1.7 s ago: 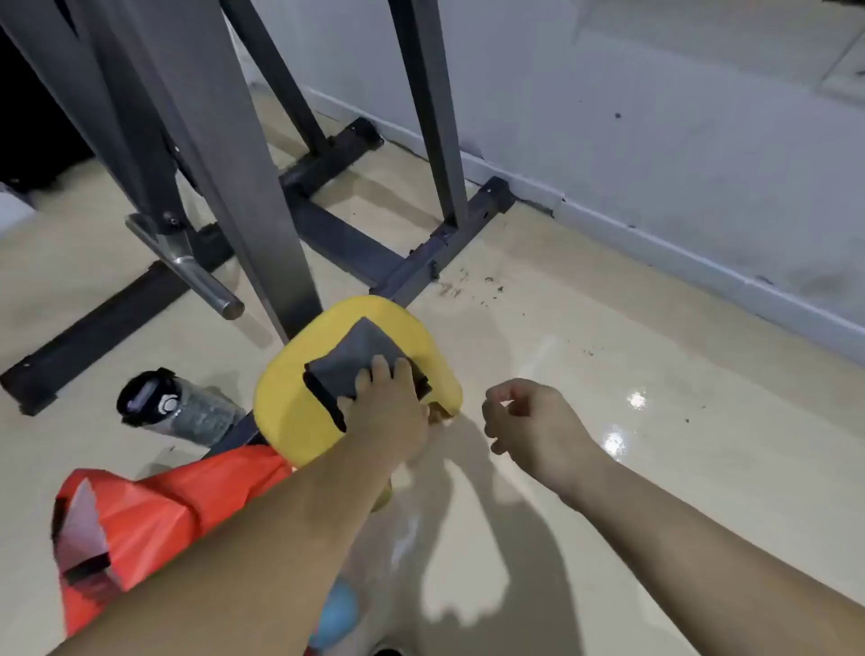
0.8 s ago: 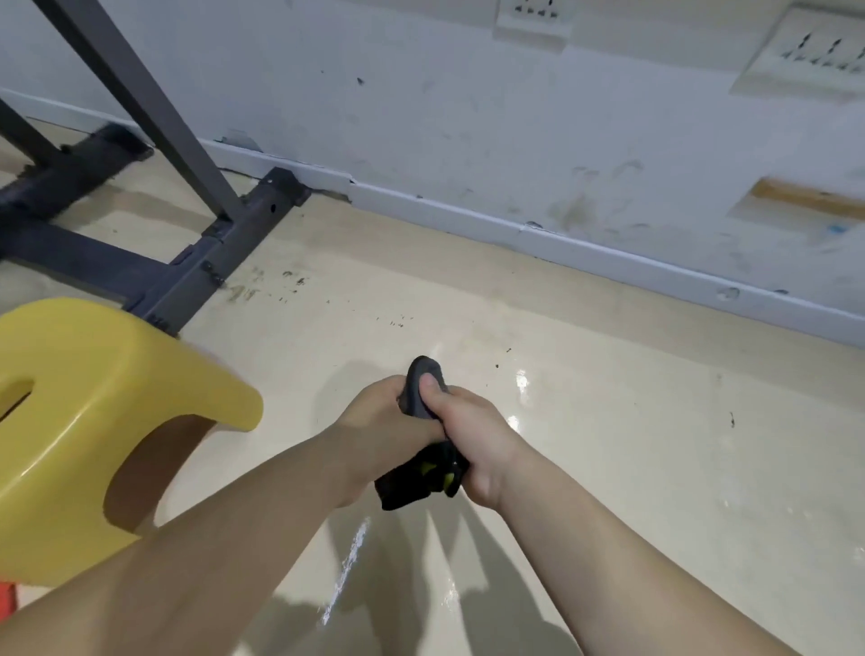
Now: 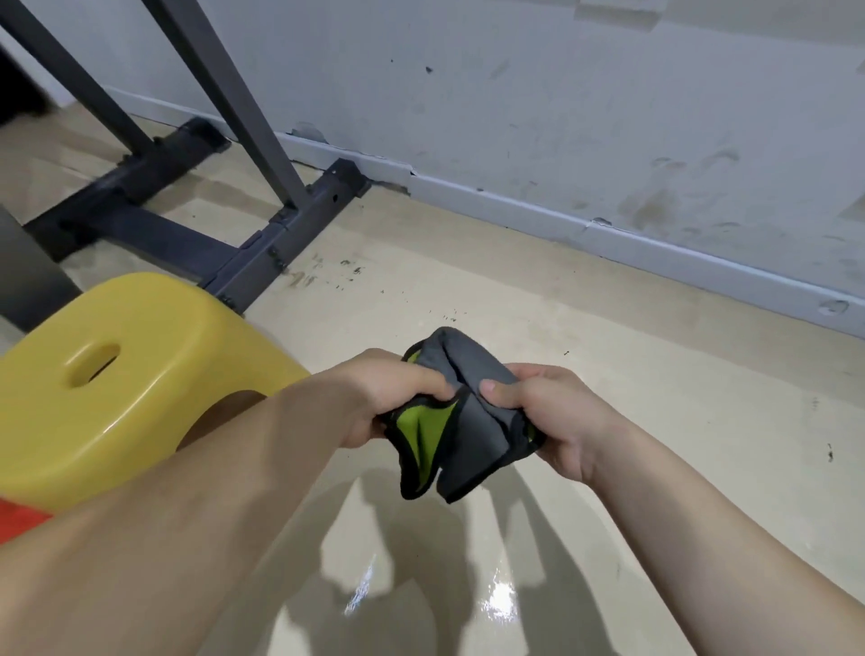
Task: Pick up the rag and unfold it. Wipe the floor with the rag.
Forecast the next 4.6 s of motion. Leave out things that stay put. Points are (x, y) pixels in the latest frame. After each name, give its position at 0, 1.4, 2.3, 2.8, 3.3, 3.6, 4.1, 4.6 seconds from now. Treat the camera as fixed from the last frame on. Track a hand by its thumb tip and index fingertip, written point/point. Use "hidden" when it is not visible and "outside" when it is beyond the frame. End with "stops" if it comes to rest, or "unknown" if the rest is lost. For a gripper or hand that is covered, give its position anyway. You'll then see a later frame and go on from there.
gray and green rag: (462, 413) (432, 378) (497, 332) (457, 348) (424, 307) (471, 327) (434, 261) (491, 292)
left hand: (450, 403)/(436, 399) (452, 322)/(463, 309) (526, 337)/(531, 312) (482, 366)/(493, 340) (447, 308)/(452, 286) (494, 336)/(502, 311) (453, 255)/(451, 240) (509, 302)/(522, 287)
right hand: (485, 394)/(476, 386) (486, 420)/(488, 429) (504, 398)/(526, 362) (508, 363)/(525, 345) (469, 369)/(498, 339) (488, 351)/(511, 322) (475, 352)/(516, 322) (478, 347)/(518, 315)

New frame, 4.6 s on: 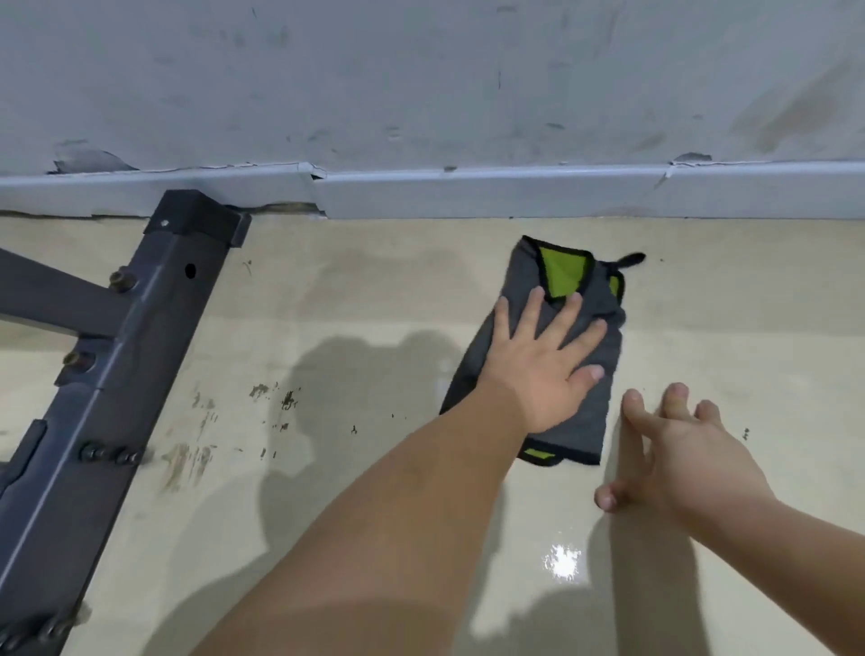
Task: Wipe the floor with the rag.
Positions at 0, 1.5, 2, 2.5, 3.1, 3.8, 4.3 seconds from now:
gray and green rag: (545, 352) (238, 523) (543, 506) (648, 425) (830, 563) outside outside
left hand: (595, 368)/(596, 324) (248, 487)/(206, 479) (605, 519)/(578, 449) (710, 417)/(684, 363) outside outside (686, 483)/(615, 398)
right hand: (590, 492)/(621, 385) (470, 598)/(450, 468) (645, 519)/(622, 471) (844, 652)/(820, 561) outside outside (779, 590)/(822, 507)

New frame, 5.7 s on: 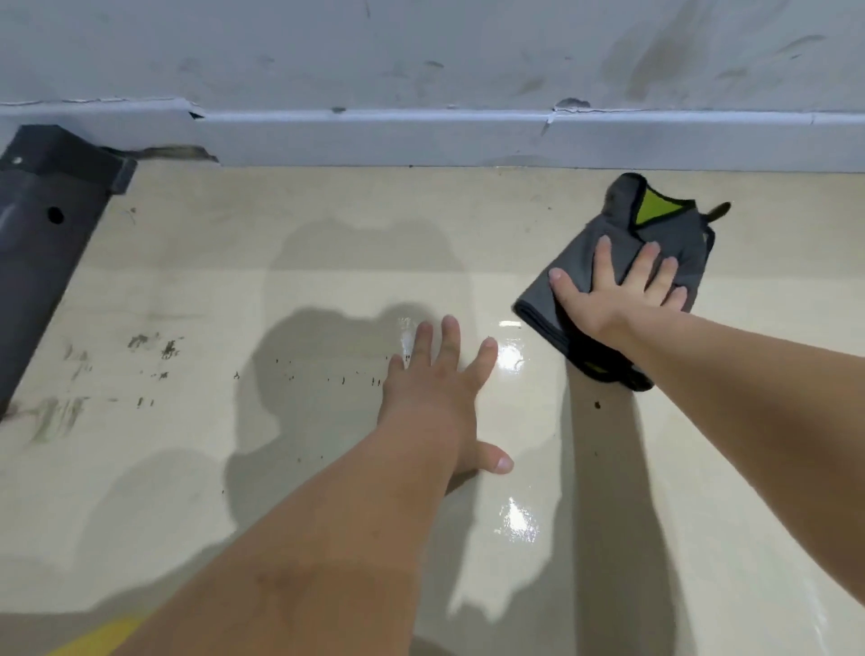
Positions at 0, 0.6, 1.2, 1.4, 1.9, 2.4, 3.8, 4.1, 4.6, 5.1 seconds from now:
gray and green rag: (622, 281) (635, 520) outside outside outside outside outside outside outside outside
left hand: (505, 459)/(492, 331) (562, 465)/(588, 366) outside/(693, 573) outside/(723, 622) outside/(769, 626) outside/(562, 583) outside outside outside outside
right hand: (549, 272)/(598, 245) (564, 569)/(587, 469) outside outside outside outside outside outside outside outside

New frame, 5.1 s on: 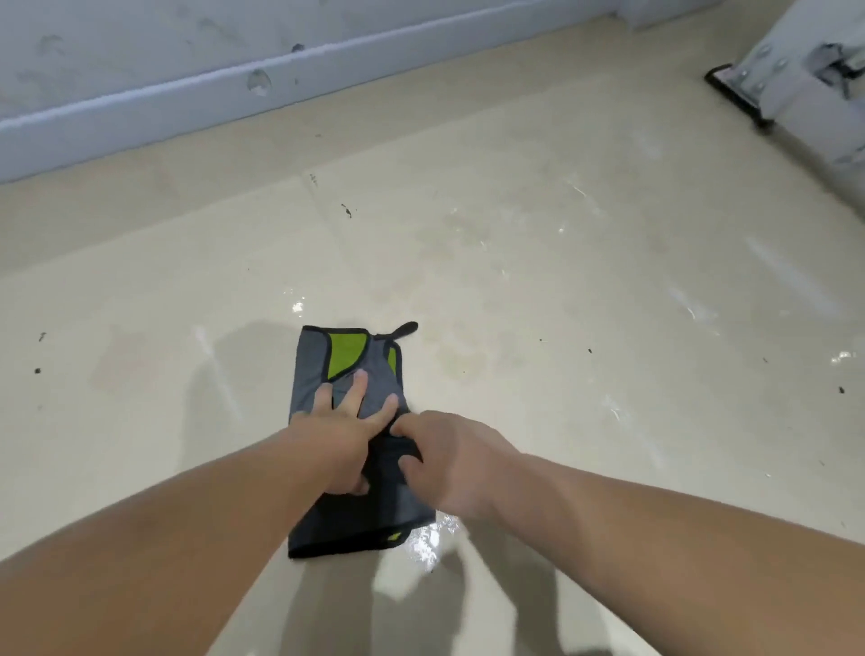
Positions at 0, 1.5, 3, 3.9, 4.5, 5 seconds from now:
gray and green rag: (355, 440) (567, 540) (288, 403) (175, 280) (241, 292) (405, 337)
left hand: (365, 483)/(392, 394) (579, 594)/(596, 526) (260, 467)/(189, 365) (251, 459)/(185, 361) (250, 463)/(180, 364) (251, 463)/(179, 366)
right hand: (407, 451)/(390, 425) (594, 483)/(582, 470) (257, 447)/(244, 402) (133, 314)/(117, 269) (199, 322)/(202, 280) (367, 361)/(385, 315)

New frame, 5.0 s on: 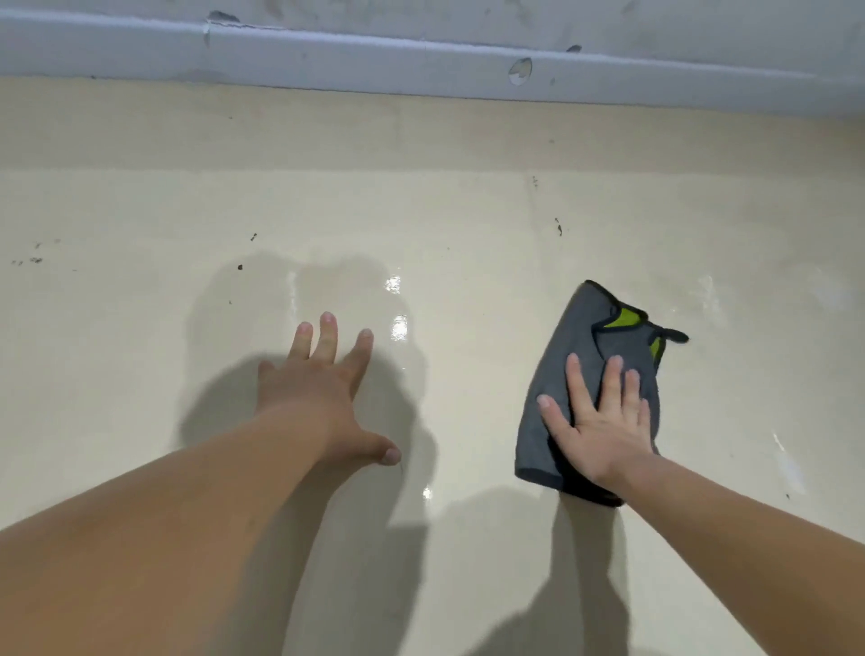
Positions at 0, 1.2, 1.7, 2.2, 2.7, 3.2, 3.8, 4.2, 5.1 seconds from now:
gray and green rag: (595, 392) outside outside outside (743, 624) (635, 402) (587, 282) (602, 332) (614, 209)
left hand: (403, 456)/(368, 321) (575, 637)/(575, 479) (585, 645)/(583, 484) (594, 647)/(597, 489) (547, 515)/(520, 360) (541, 503)/(510, 353) (532, 495)/(505, 350) (537, 492)/(509, 346) (609, 377)/(533, 265)
right hand: (544, 399)/(574, 356) outside outside outside (669, 562)/(728, 551) (575, 420)/(600, 360) (543, 314)/(547, 259) (562, 369)/(560, 309) (581, 226)/(582, 177)

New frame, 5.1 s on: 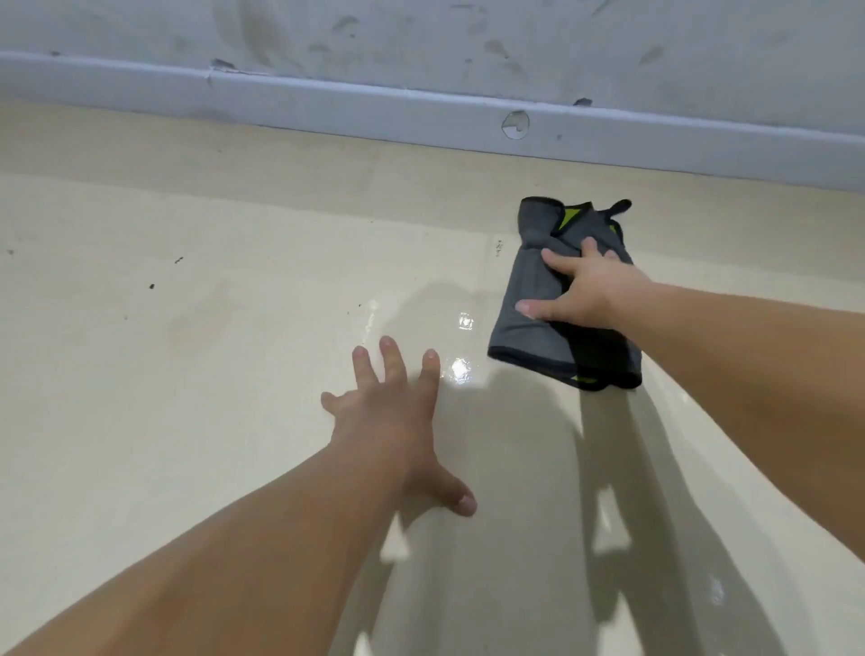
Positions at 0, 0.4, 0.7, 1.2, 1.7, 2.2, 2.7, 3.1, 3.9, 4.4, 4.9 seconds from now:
gray and green rag: (570, 293) (528, 331) (610, 300) (609, 523) (598, 473) (857, 600) (859, 537) (790, 335) (825, 303) (745, 513) outside
left hand: (476, 515)/(433, 344) (469, 514)/(427, 349) (472, 514)/(429, 345) (483, 491)/(498, 372) (647, 519)/(622, 440) outside (657, 521)/(582, 362) (650, 513)/(609, 348) (644, 500)/(607, 342) (630, 494)/(612, 372) outside/(690, 625)
right hand: (512, 308)/(544, 249) (475, 373)/(481, 295) (562, 324)/(588, 258) (540, 585)/(562, 456) outside/(851, 565) outside (758, 533)/(818, 449) (713, 326)/(771, 284) (765, 283)/(822, 276) (670, 558)/(694, 480) outside

